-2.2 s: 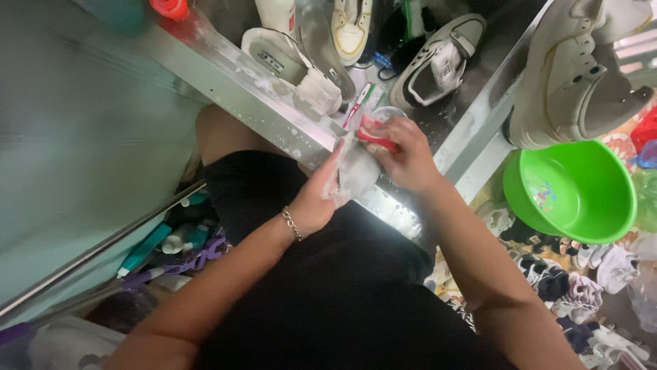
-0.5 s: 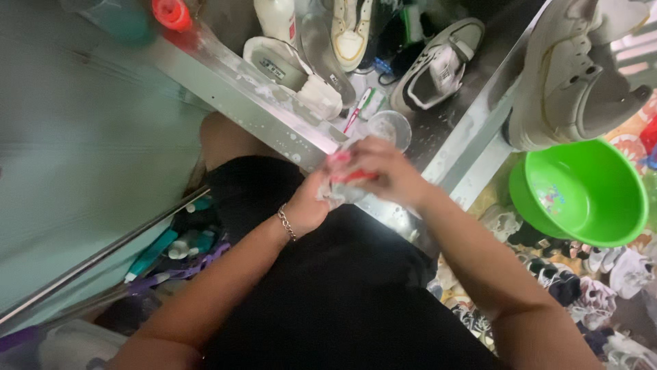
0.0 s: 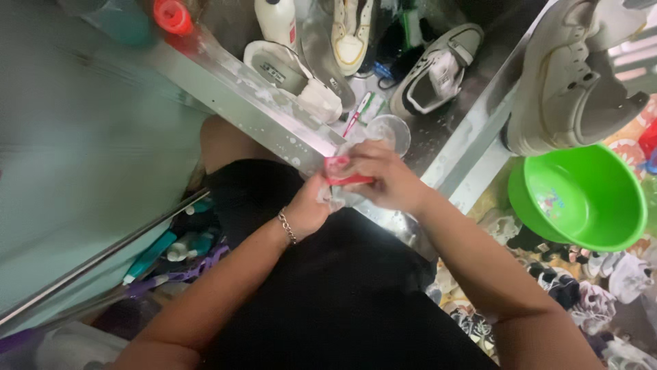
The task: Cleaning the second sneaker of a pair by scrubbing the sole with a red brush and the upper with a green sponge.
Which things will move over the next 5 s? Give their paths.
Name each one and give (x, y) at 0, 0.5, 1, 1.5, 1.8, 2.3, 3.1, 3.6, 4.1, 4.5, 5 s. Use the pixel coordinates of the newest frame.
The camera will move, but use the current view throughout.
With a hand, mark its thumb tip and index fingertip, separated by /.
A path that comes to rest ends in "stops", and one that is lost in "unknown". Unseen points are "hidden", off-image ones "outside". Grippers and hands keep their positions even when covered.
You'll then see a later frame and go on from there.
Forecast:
red scrub brush: (347, 173) (351, 174) (355, 174) (406, 127) (408, 108) (386, 132) (348, 159) (346, 158) (351, 154) (345, 143) (341, 146)
soapy white insole: (344, 191) (344, 191) (347, 190) (360, 147) (369, 148) (336, 174) (347, 152) (340, 163) (341, 162) (336, 169) (332, 170)
left hand: (349, 201)/(352, 159) (351, 202)/(351, 153) (352, 208)/(352, 157) (354, 187)/(341, 137) (330, 129)/(321, 104) (314, 193)/(299, 168) (339, 194)/(327, 161) (344, 193)/(328, 165) (343, 195)/(328, 163) (342, 194)/(335, 171) (340, 193)/(332, 168)
right hand: (352, 178)/(344, 170) (353, 183)/(348, 172) (353, 190)/(355, 177) (374, 135)/(392, 111) (376, 155)/(393, 95) (375, 147)/(388, 113) (351, 175)/(355, 171) (350, 175)/(350, 167) (355, 174)/(354, 163) (348, 172)/(345, 160) (347, 174)/(345, 164)

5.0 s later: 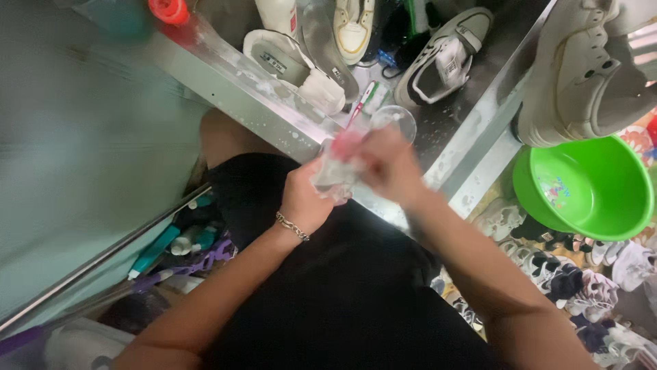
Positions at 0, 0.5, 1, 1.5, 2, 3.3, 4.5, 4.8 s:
red scrub brush: (347, 144) (384, 98) (389, 44) stops
soapy white insole: (337, 168) (342, 155) (416, 81) (478, 67) (424, 93) (456, 51) hidden hidden
white sneaker with black logo and heel: (443, 59) (443, 59) (443, 59) (443, 59) (424, 44) (412, 15) (401, 49) (396, 45)
left hand: (346, 191)/(337, 165) (341, 181)/(323, 155) (388, 129)/(381, 101) (458, 71)/(467, 58) (430, 15)/(435, 17) (432, 2)/outside (400, 33)/(409, 16) (394, 13)/(387, 14)
right hand: (353, 172)/(350, 161) (376, 116)/(381, 103) (407, 78)/(415, 68) (444, 67)/(492, 64) (415, 113)/(445, 88) (431, 85)/(470, 50) (368, 30)/(371, 37) (366, 40)/(368, 37)

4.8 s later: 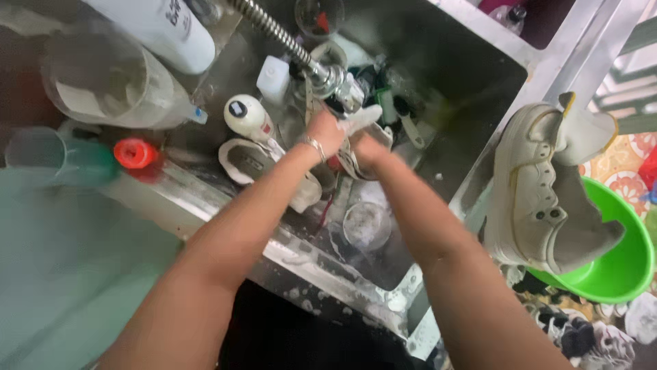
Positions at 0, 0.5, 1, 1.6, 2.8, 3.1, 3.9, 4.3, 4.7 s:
white sneaker with black logo and heel: (365, 140) (374, 125) (376, 145) (377, 158) (386, 149) (379, 132) (380, 131) (391, 115) (395, 68)
large clear measuring jug: (111, 80) (111, 80) (111, 80) (91, 81) (449, 221) (430, 224) (425, 212) (452, 213) (442, 224)
left hand: (359, 118)/(354, 115) (369, 121)/(379, 99) (360, 133)/(363, 119) (222, 195)/(220, 199) (380, 142)/(375, 145) (365, 138)/(357, 137) (364, 140)/(358, 137) (374, 108)/(369, 114) (390, 73)/(386, 87)
right hand: (336, 138)/(340, 131) (364, 173)/(368, 146) (379, 147)/(387, 141) (124, 93)/(162, 123) (484, 248)/(468, 261) (467, 226)/(462, 253) (453, 205)/(458, 227) (493, 242)/(478, 256) (475, 264)/(463, 244)

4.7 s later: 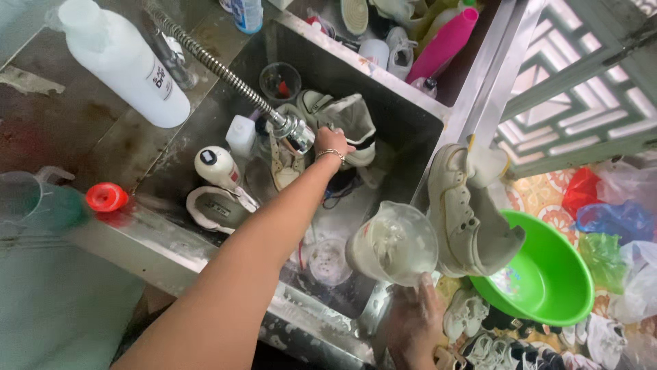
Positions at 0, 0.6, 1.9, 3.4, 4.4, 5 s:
grey insole with logo: (259, 180) (259, 180) (259, 180) (304, 195) (305, 166) (313, 173)
large clear measuring jug: (393, 245) (373, 228) (95, 129) stops
left hand: (341, 128)/(339, 139) (337, 146)/(332, 148) (188, 232)/(184, 247) (230, 61)/(228, 59) (311, 161)/(304, 161) (314, 178)/(307, 168)
right hand: (426, 278)/(414, 263) (401, 259)/(401, 280) (268, 171)/(276, 181) (304, 213)/(311, 192) (326, 175)/(332, 168) (311, 210)/(315, 204)

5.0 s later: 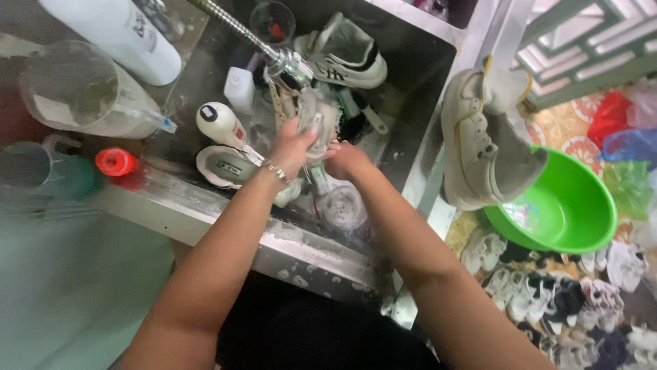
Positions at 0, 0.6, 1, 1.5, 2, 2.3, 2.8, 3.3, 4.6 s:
red scrub brush: hidden hidden (353, 190) (313, 242) (317, 225) (318, 232) (329, 219) stops
grey insole with logo: (317, 123) (302, 204) (307, 226) (309, 220) (308, 215) (308, 210) (311, 222) (313, 223) (320, 237)
left hand: (319, 127)/(310, 118) (309, 233)/(296, 195) (316, 253)/(301, 213) (335, 260)/(312, 213) (317, 235)/(320, 207) (336, 251)/(311, 209) (329, 249)/(302, 207) (332, 255)/(304, 210) (330, 268)/(315, 222)
right hand: (320, 163)/(323, 157) (328, 215)/(330, 210) (359, 219)/(357, 189) (310, 228)/(324, 235) (314, 216)/(325, 223) (310, 225)/(324, 233) (324, 215)/(333, 226) (329, 215)/(335, 223) (322, 216)/(331, 227)

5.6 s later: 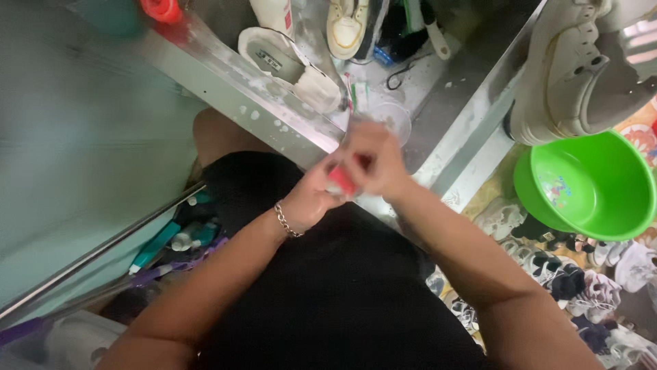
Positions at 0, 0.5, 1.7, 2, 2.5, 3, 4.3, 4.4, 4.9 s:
red scrub brush: (343, 179) (338, 175) (365, 149) (370, 147) (369, 144) (365, 144) (418, 126) (411, 129) (378, 140)
grey insole with logo: (352, 139) (340, 190) (353, 146) (355, 148) (352, 142) (350, 144) (360, 126) (359, 147) (342, 172)
left hand: (354, 199)/(359, 152) (346, 200)/(350, 154) (358, 184)/(350, 125) (355, 183)/(345, 128) (355, 177)/(341, 124) (354, 178)/(343, 121) (336, 95)/(329, 72) (329, 125)/(322, 93) (333, 188)/(339, 158)
right hand: (342, 141)/(355, 157) (332, 150)/(348, 160) (370, 131)/(377, 145) (374, 131)/(378, 146) (374, 130)/(377, 142) (366, 128)/(372, 144) (389, 170)/(378, 126) (388, 168)/(377, 129) (371, 154)/(377, 127)

